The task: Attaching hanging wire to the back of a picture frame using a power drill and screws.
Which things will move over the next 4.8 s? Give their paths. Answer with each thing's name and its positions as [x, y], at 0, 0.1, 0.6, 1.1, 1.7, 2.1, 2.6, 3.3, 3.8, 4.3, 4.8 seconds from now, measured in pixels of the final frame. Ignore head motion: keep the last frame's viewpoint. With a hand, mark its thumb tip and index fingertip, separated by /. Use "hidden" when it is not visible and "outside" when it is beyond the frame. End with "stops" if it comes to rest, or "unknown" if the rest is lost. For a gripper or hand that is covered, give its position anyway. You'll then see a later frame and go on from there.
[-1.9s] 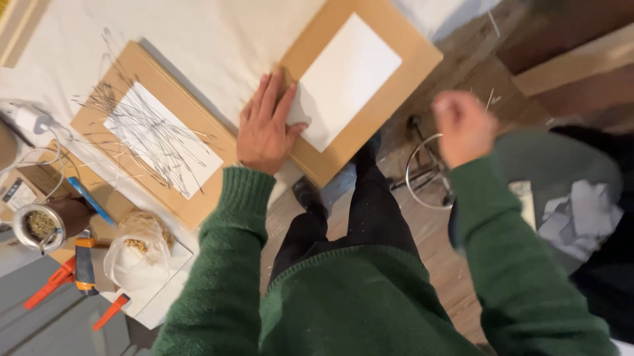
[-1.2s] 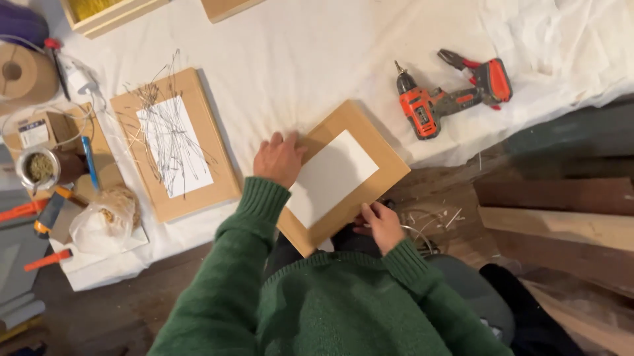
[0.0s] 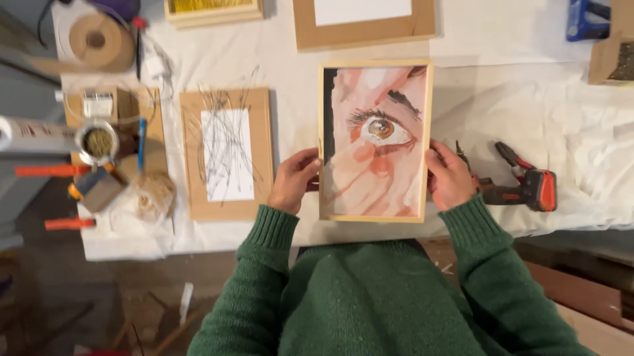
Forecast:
wooden picture frame with eye painting: [374, 141] [379, 137] [416, 100] [370, 134] [360, 138] [398, 133] [364, 149] [365, 151] [364, 140] stops
left hand: [319, 157]/[322, 148] [324, 160]/[326, 153] [317, 139]/[317, 127] [305, 144]/[314, 138] [299, 148]/[308, 144] [290, 145]/[296, 126] [318, 168]/[314, 148] [328, 168]/[321, 155] [392, 106]/[390, 95] [540, 10]/[548, 0] [289, 119]/[289, 116]
right hand: [431, 150]/[423, 138] [433, 147]/[423, 136] [459, 120]/[459, 119] [426, 124]/[423, 135] [414, 136]/[406, 141] [465, 109]/[437, 115] [410, 155]/[416, 132] [470, 161]/[470, 146] [504, 187]/[498, 155] [491, 182]/[482, 157] [492, 196]/[484, 160]

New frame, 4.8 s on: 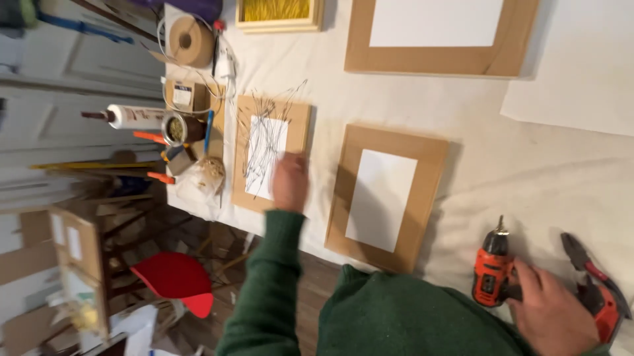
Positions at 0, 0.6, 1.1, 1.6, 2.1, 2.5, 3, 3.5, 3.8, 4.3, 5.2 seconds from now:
orange cordless drill: [500, 279] [500, 279] [500, 279] [500, 279] [500, 279] [500, 279] [498, 333] [469, 325] [467, 324] [456, 328] [451, 329]
small brass screw: hidden hidden hidden hidden hidden hidden hidden [427, 246] [416, 245] [405, 245] [400, 245]
left hand: [305, 161]/[307, 157] [244, 83]/[246, 79] [266, 91]/[264, 88] unknown
right hand: [511, 303]/[518, 259] [514, 302]/[526, 264] [503, 301]/[513, 257] [511, 297]/[516, 255] [419, 268]/[416, 267] [490, 295]/[497, 265] [462, 333]/[475, 302] [434, 322]/[446, 294] [432, 320]/[441, 295] [426, 326]/[436, 303] [432, 325]/[436, 306]

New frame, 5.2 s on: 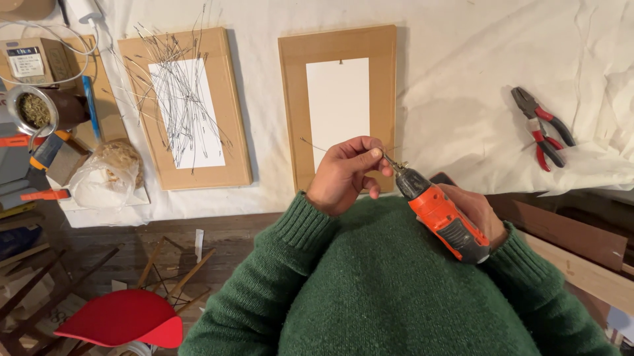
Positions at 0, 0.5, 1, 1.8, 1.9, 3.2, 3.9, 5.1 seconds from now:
orange cordless drill: [443, 218] [437, 207] [436, 207] [426, 234] [427, 235] [415, 215] [419, 220] [331, 232]
thin hanging wire with looped ends: [323, 150] [349, 161] [332, 130] [309, 96] [297, 88] [338, 161] hidden [345, 138]
small brass screw: [382, 152] [382, 155] [382, 158] [357, 166] [357, 166] [346, 129] [345, 136] [304, 187]
left hand: [374, 149]/[382, 153] [325, 160]/[327, 155] [302, 150]/[303, 145] [261, 118]/[261, 113] [236, 111]/[236, 106] [333, 137]/[334, 120] [335, 145]/[340, 128] [303, 191]/[285, 172]
right hand: [430, 219]/[426, 202] [437, 213]/[427, 182] [438, 212]/[425, 184] [425, 230]/[412, 199] [426, 233]/[412, 200] [402, 218]/[397, 187] [407, 222]/[401, 200] [347, 241]/[337, 214]

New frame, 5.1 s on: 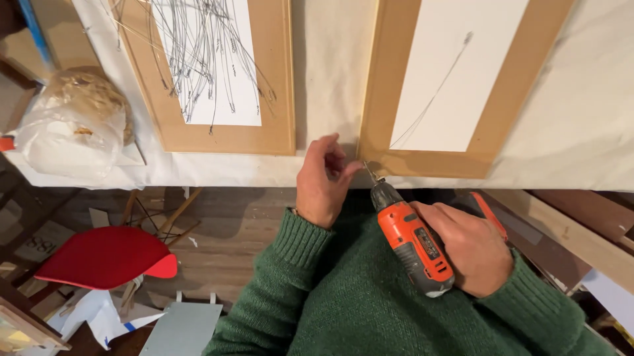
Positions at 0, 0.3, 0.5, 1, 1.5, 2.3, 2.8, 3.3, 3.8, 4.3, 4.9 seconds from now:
wooden picture frame with eye painting: [459, 64] [459, 64] [459, 64] [459, 64] [459, 64] [447, 44] [443, 40] [439, 43] [438, 45] [438, 42] [440, 56]
orange cordless drill: [412, 240] [401, 231] [397, 228] [390, 225] [390, 222] [388, 218] [391, 217] [389, 216] [387, 214] [387, 212] [412, 226]
thin hanging wire with looped ends: [434, 99] [441, 90] [444, 88] [441, 86] [443, 86] [443, 108] [443, 119] [434, 121] [431, 140] [427, 148] [420, 153]
small brass screw: [365, 163] [366, 151] [366, 148] [361, 143] [360, 140] hidden hidden hidden hidden hidden hidden
left hand: [357, 167]/[336, 138] [360, 153]/[330, 123] [360, 151]/[331, 121] [356, 147]/[330, 122] [356, 145]/[333, 124] [358, 145]/[362, 129] [359, 146]/[362, 130] [354, 147]/[359, 130] [357, 148]/[361, 131] stops
right hand: [422, 246]/[411, 209] [410, 236]/[404, 197] [407, 236]/[404, 194] [400, 236]/[399, 190] [400, 234]/[396, 190] [398, 227]/[396, 187] [393, 224]/[401, 193] [386, 227]/[402, 207] [384, 229]/[403, 207] [384, 226]/[404, 205] [416, 246]/[418, 200]

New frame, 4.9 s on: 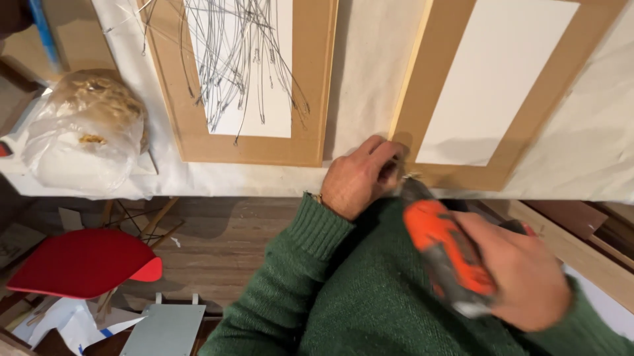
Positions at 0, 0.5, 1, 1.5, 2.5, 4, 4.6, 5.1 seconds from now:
wooden picture frame with eye painting: [492, 79] [492, 79] [492, 79] [492, 79] [474, 82] [555, 73] stops
orange cordless drill: [446, 247] [534, 264] [442, 234] [437, 224] [418, 220] outside outside outside
thin hanging wire with looped ends: [449, 171] [443, 174] [447, 162] [448, 159] [449, 162] [468, 165] [468, 165] hidden
small brass screw: hidden outside hidden hidden hidden outside [546, 17] [598, 75]
left hand: [393, 168]/[399, 151] [370, 182]/[353, 165] [388, 167]/[371, 153] [388, 164]/[375, 151] [384, 163]/[376, 148] [490, 90]/[474, 82] [563, 18]/outside outside
right hand: [451, 268]/[451, 221] [521, 282]/[530, 238] [447, 248]/[442, 212] [440, 243]/[436, 206] [431, 238]/[437, 202] [616, 84]/[592, 64] outside/[615, 81] outside

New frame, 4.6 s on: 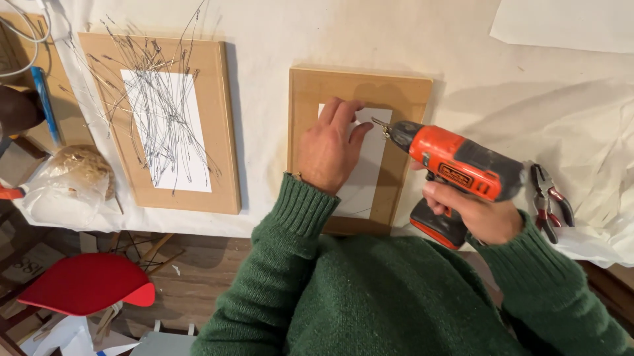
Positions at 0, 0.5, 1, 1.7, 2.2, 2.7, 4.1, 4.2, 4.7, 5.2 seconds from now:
orange cordless drill: [458, 166] [493, 232] [486, 272] [436, 301] [469, 307] [426, 306] [396, 282] [397, 281] stops
thin hanging wire with looped ends: [352, 214] hidden hidden hidden [298, 214] [307, 206] stops
small brass screw: [374, 120] [394, 167] [394, 203] [413, 218] [424, 226] [401, 230] [384, 211] [385, 212] [387, 211] hidden
left hand: [368, 126]/[360, 107] [388, 172]/[391, 163] [388, 209]/[391, 202] [369, 244]/[367, 241] [377, 216]/[374, 206] [383, 220]/[380, 217] [377, 217]/[380, 218] [377, 216]/[379, 218] [376, 216]/[379, 217] [382, 215]/[379, 215]
right hand: [429, 187]/[416, 167] [452, 249]/[440, 219] [448, 285]/[443, 255] [428, 323]/[428, 289] [445, 314]/[458, 281] [413, 313]/[422, 291] [395, 293]/[405, 263] stops

